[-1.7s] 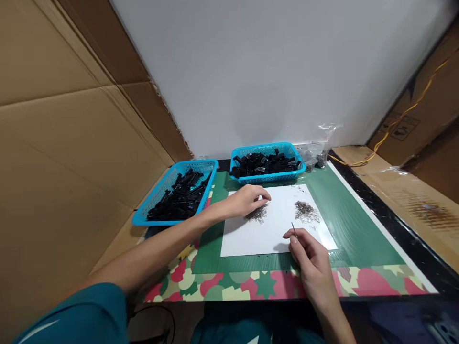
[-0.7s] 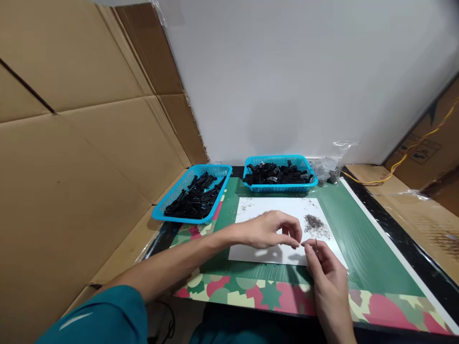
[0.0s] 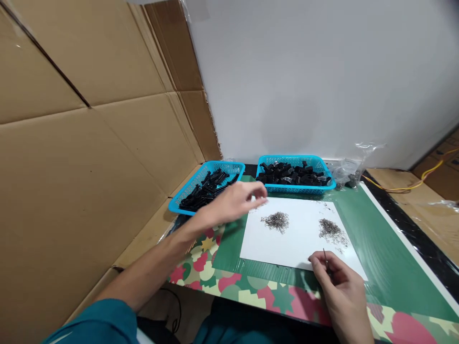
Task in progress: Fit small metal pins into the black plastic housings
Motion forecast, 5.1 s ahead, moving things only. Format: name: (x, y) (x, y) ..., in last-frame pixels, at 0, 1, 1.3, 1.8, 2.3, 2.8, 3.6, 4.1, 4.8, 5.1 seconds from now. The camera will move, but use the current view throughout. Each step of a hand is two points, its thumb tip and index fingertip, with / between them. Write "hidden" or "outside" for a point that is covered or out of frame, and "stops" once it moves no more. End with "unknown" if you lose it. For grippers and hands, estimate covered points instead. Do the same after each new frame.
thin metal pick tool: (326, 257) (324, 257) (327, 257) (343, 258) (339, 253) (327, 257) (313, 269) (313, 270) (313, 265) (313, 262)
black plastic housing: hidden hidden (263, 197) (303, 233) (299, 245) (301, 248) (301, 240) stops
left hand: (266, 200)/(264, 201) (221, 175)/(218, 170) (257, 192)/(259, 192) (302, 239)/(303, 230) (299, 248)/(306, 245) (302, 261)/(304, 249) (293, 251)/(294, 239) (293, 251)/(293, 244) (293, 252)/(293, 247) (293, 255)/(292, 252)
right hand: (312, 256)/(310, 264) (311, 258)/(310, 262) (312, 255)/(310, 262) (326, 247)/(322, 255) (322, 248)/(323, 257) (316, 250)/(316, 257) (300, 259)/(296, 254) (299, 261)/(295, 256) (297, 256)/(297, 254) (296, 256)/(298, 259)

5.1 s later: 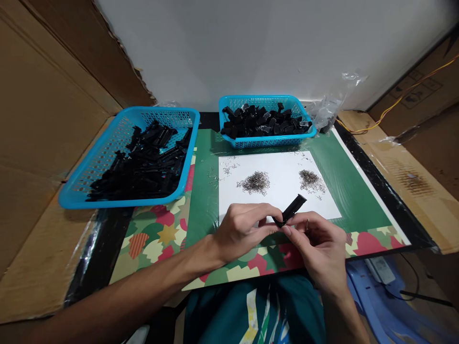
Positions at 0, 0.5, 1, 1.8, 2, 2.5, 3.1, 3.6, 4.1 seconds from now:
thin metal pick tool: (305, 227) (303, 235) (310, 242) (319, 222) (333, 220) (318, 210) (311, 218) (297, 227) (296, 227)
left hand: (283, 226)/(281, 223) (282, 224)/(281, 223) (283, 228)/(281, 230) (285, 230)/(282, 218) (283, 219)/(280, 211) (277, 219)/(275, 215) (276, 217)/(277, 212) (279, 217)/(276, 214) (280, 216)/(276, 217)
right hand: (285, 226)/(287, 227) (289, 231)/(284, 229) (287, 232)/(288, 232) (299, 226)/(297, 221) (324, 214)/(308, 206) (302, 211)/(299, 217) (302, 213)/(296, 219) (293, 227)/(287, 226) (292, 226)/(284, 221)

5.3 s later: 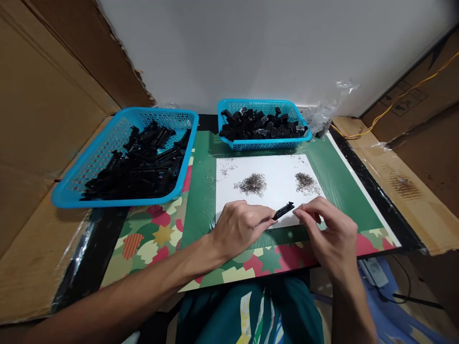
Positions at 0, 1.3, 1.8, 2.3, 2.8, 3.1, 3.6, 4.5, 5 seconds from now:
thin metal pick tool: (307, 215) (286, 207) (292, 202) (286, 208) (282, 211) (284, 211) (310, 202) (283, 217) (282, 219)
black plastic housing: (283, 211) (277, 216) (280, 214) (276, 216) (274, 216) (272, 215) (279, 211) stops
left hand: (273, 218)/(271, 222) (269, 217)/(264, 229) (271, 221)/(272, 223) (272, 221)/(269, 226) (272, 218)/(265, 228) (271, 218)/(266, 227) (270, 219)/(273, 217) (267, 214)/(278, 211) (268, 213)/(278, 212)
right hand: (298, 209)/(298, 217) (280, 202)/(284, 214) (293, 197)/(292, 210) (284, 204)/(285, 215) (282, 206)/(283, 220) (281, 205)/(283, 221) (307, 197)/(300, 214) (294, 219)/(283, 218) (295, 220)/(285, 219)

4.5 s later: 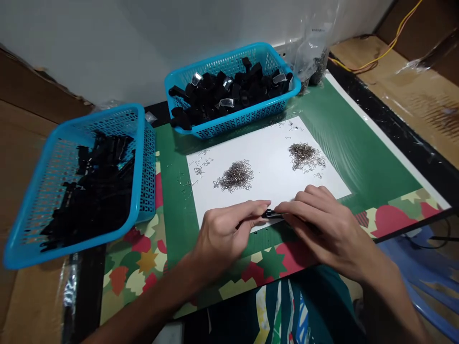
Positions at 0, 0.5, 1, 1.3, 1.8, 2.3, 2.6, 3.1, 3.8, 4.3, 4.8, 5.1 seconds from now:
thin metal pick tool: (278, 213) (277, 215) (276, 218) (283, 211) (290, 195) (310, 205) (286, 196) (282, 210) (289, 208) (296, 213) (287, 196) (271, 194)
black plastic housing: (270, 213) (270, 213) (272, 214) (275, 209) (274, 209) (272, 206) (268, 205) (266, 201) (264, 198) (265, 199) (261, 204) (260, 205)
left hand: (258, 214)/(270, 208) (258, 213)/(270, 210) (258, 217)/(270, 215) (264, 214)/(270, 211) (266, 217)/(268, 210) (262, 217)/(265, 212) (261, 216)/(262, 215) (259, 211)/(260, 205) (257, 210)/(257, 202) (257, 210)/(258, 201) (257, 211)/(258, 204) (257, 211)/(257, 207)
right hand: (291, 216)/(278, 217) (293, 216)/(279, 219) (296, 219)/(281, 225) (295, 214)/(284, 211) (287, 192)/(275, 201) (308, 207)/(293, 208) (302, 201)/(280, 198) (308, 205)/(291, 201) (306, 205)/(310, 212) (318, 202)/(312, 206) (268, 203)/(264, 201) (259, 205)/(258, 210)

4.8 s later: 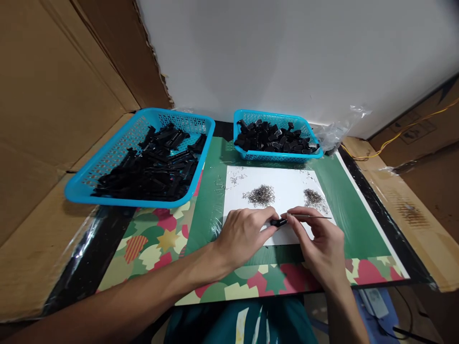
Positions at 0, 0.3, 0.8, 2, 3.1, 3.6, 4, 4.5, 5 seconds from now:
thin metal pick tool: (310, 217) (298, 213) (295, 213) (331, 218) (313, 213) (308, 223) (291, 229) (301, 233) (323, 233)
black plastic housing: (278, 222) (277, 222) (276, 221) (277, 206) (286, 202) (289, 210) (287, 213) (285, 210) (284, 220)
left hand: (273, 227)/(276, 220) (273, 226)/(275, 223) (274, 225)/(272, 224) (282, 210)/(281, 203) (285, 221)/(287, 223) (291, 224)/(293, 231) (287, 221)/(279, 234) (288, 223)/(284, 234) (286, 229)/(288, 211)
right hand: (292, 219)/(288, 217) (286, 218)/(281, 223) (287, 216)/(283, 221) (330, 217)/(325, 221) (317, 213)/(314, 216) (306, 221)/(302, 225) (288, 227)/(283, 231) (290, 225)/(283, 229) (307, 221)/(305, 228)

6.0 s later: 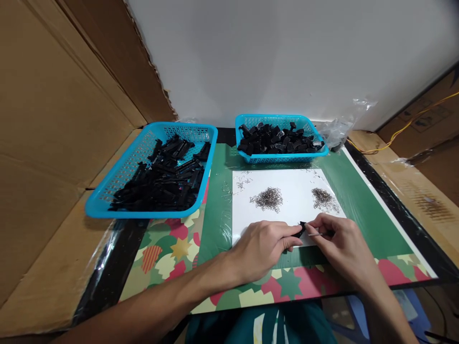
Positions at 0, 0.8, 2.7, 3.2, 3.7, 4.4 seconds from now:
thin metal pick tool: (320, 234) (342, 217) hidden hidden (336, 218) (337, 219)
black plastic housing: (298, 230) (300, 229) (275, 112) hidden hidden hidden
left hand: (299, 240)/(308, 237) (297, 235)/(306, 232) (279, 118)/(275, 111) (280, 129)/(277, 126) (281, 129)/(277, 125) (284, 120)/(281, 116)
right hand: (305, 225)/(312, 240) (330, 212)/(319, 223) unknown

